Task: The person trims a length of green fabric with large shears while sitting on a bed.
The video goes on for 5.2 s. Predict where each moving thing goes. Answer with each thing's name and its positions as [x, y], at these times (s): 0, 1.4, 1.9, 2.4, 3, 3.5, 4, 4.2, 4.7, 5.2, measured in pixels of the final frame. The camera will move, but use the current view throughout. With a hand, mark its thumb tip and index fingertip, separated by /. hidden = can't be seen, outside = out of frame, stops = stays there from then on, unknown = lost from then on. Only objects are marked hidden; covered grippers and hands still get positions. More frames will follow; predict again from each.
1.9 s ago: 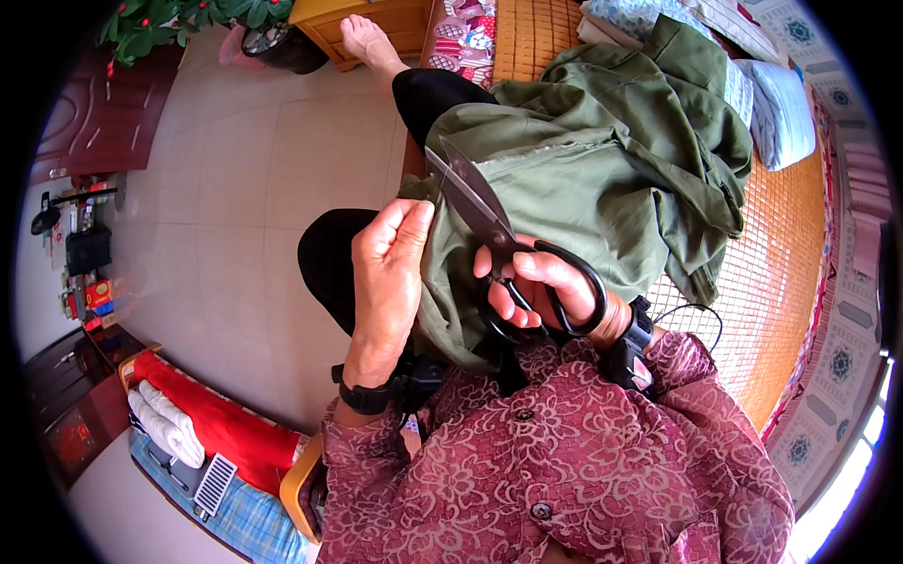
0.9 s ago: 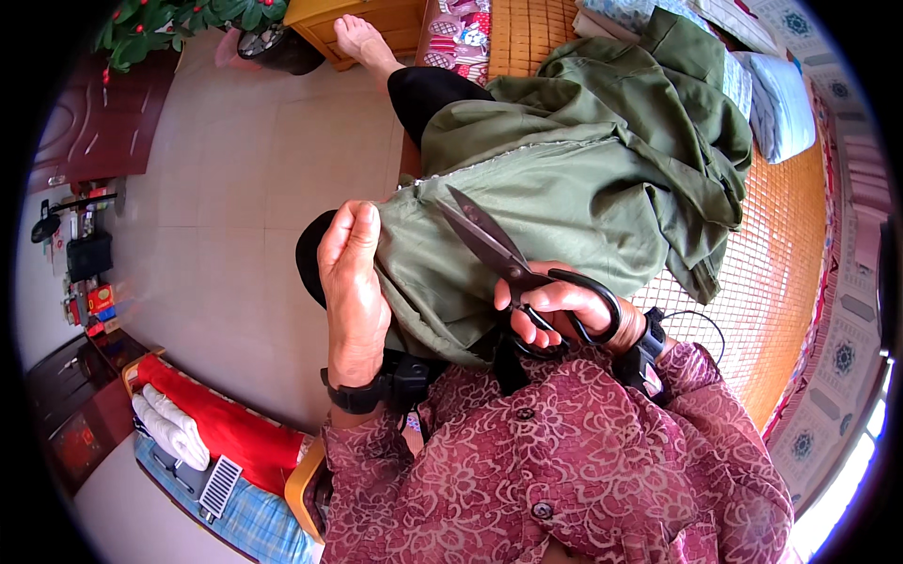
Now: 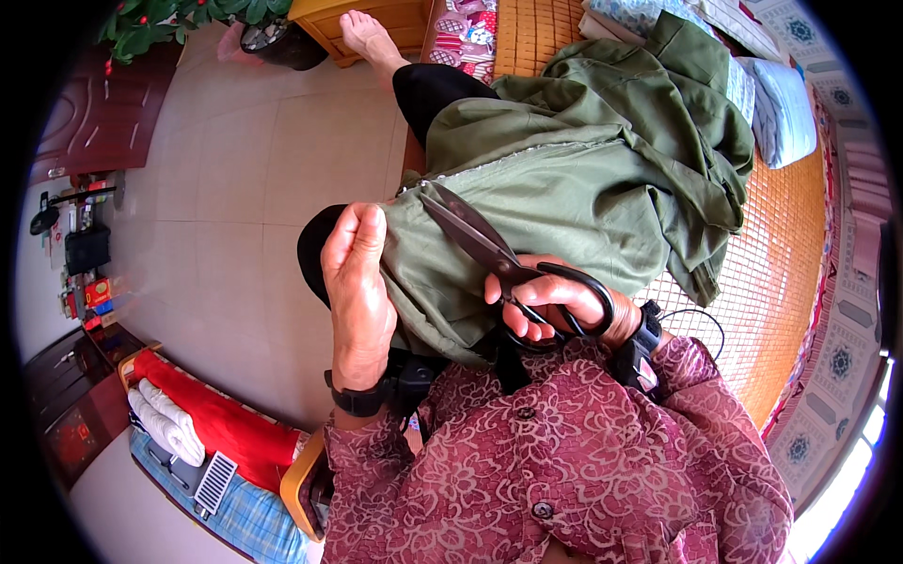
large black-handled shears: [512, 269] [509, 272] [500, 257] [531, 262] [516, 276] [512, 283] [509, 281] [508, 280] [507, 281] [502, 276]
left hand: [372, 214]/[388, 212] [360, 209]/[379, 231] [399, 217]/[412, 241] [357, 218]/[386, 224] [361, 218]/[388, 225] [356, 218]/[378, 226] [361, 220]/[379, 228] stops
right hand: [520, 289]/[493, 301] [518, 292]/[493, 305] [511, 277]/[477, 286] [543, 285]/[511, 289] [524, 301]/[500, 310] [522, 308]/[500, 316] unknown

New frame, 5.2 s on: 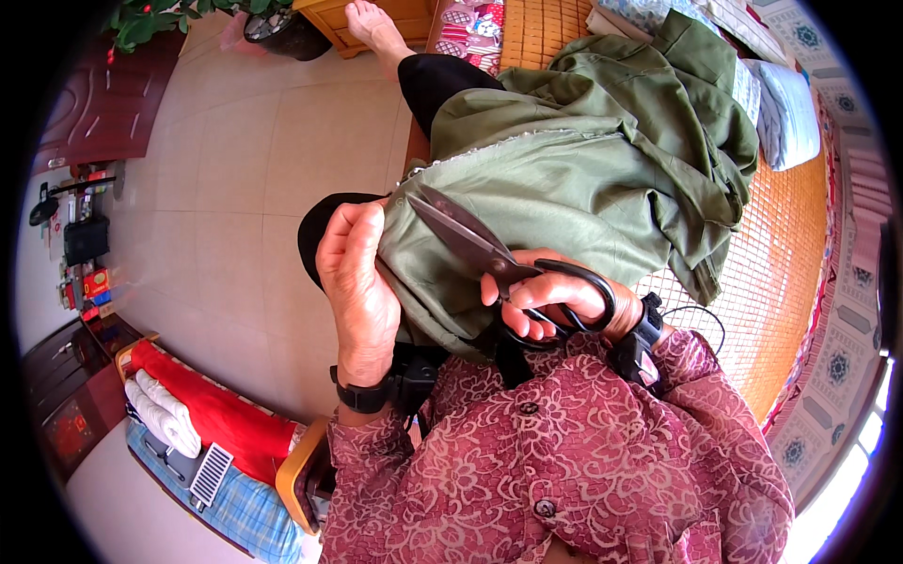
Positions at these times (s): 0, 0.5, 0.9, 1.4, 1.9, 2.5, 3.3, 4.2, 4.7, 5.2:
large black-handled shears: [505, 268] [526, 250] [520, 254] [526, 251] [532, 259] [522, 267] stops
left hand: [367, 212]/[382, 218] [367, 210]/[381, 219] [408, 214]/[403, 195] [335, 200]/[342, 194] [438, 212]/[433, 193] [425, 200]/[427, 187] [428, 204]/[430, 183] [431, 203]/[432, 202] [429, 199]/[430, 193] [411, 186]/[424, 188]
right hand: [517, 294]/[492, 304] [534, 273]/[507, 280] [526, 276]/[502, 284] [532, 274]/[507, 279] [540, 281]/[513, 285] [533, 293]/[505, 298] stops

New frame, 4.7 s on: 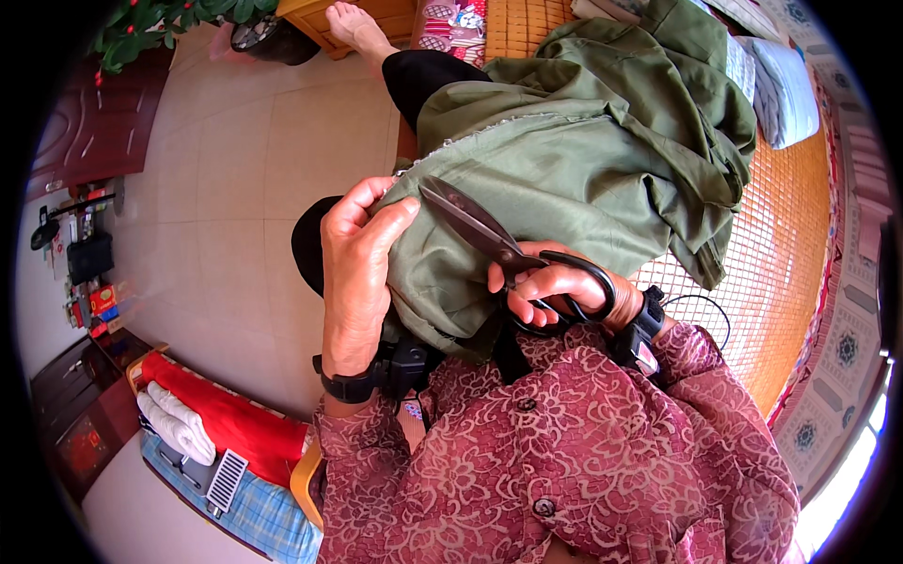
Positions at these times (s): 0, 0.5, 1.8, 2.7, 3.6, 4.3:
large black-handled shears: [514, 261] [510, 259] [508, 242] [521, 256] [514, 254] [544, 217]
left hand: [411, 199]/[413, 193] [392, 187]/[406, 189] [382, 194]/[397, 192] [422, 198]/[423, 179] [418, 195]/[425, 180] [430, 206]/[434, 205]
right hand: [523, 288]/[497, 292] [518, 287]/[495, 292] [516, 275]/[488, 278] [535, 282]/[503, 286] [524, 281]/[497, 286] [542, 256]/[505, 254]

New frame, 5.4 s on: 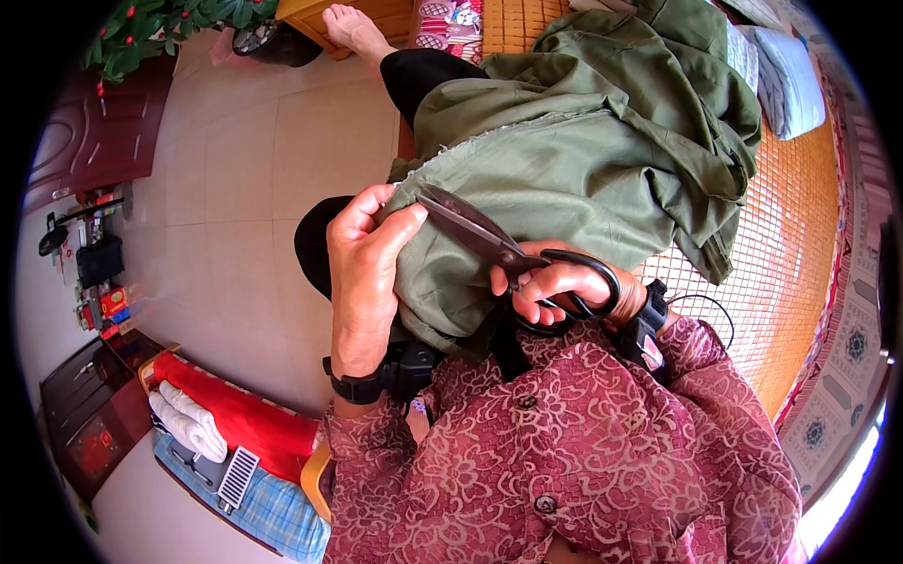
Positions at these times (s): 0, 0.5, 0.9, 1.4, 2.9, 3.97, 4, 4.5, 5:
large black-handled shears: [516, 261] [521, 243] [531, 237] [530, 246] [520, 249] stops
left hand: [418, 207]/[419, 196] [428, 219]/[432, 215] [415, 207]/[418, 197] [426, 194]/[430, 176] [414, 201]/[421, 177] [423, 183]/[430, 170] [423, 183]/[430, 170] unknown
right hand: [525, 288]/[501, 294] [525, 279]/[503, 279] [544, 263]/[514, 265] [543, 275]/[514, 280] [530, 276]/[503, 280] stops

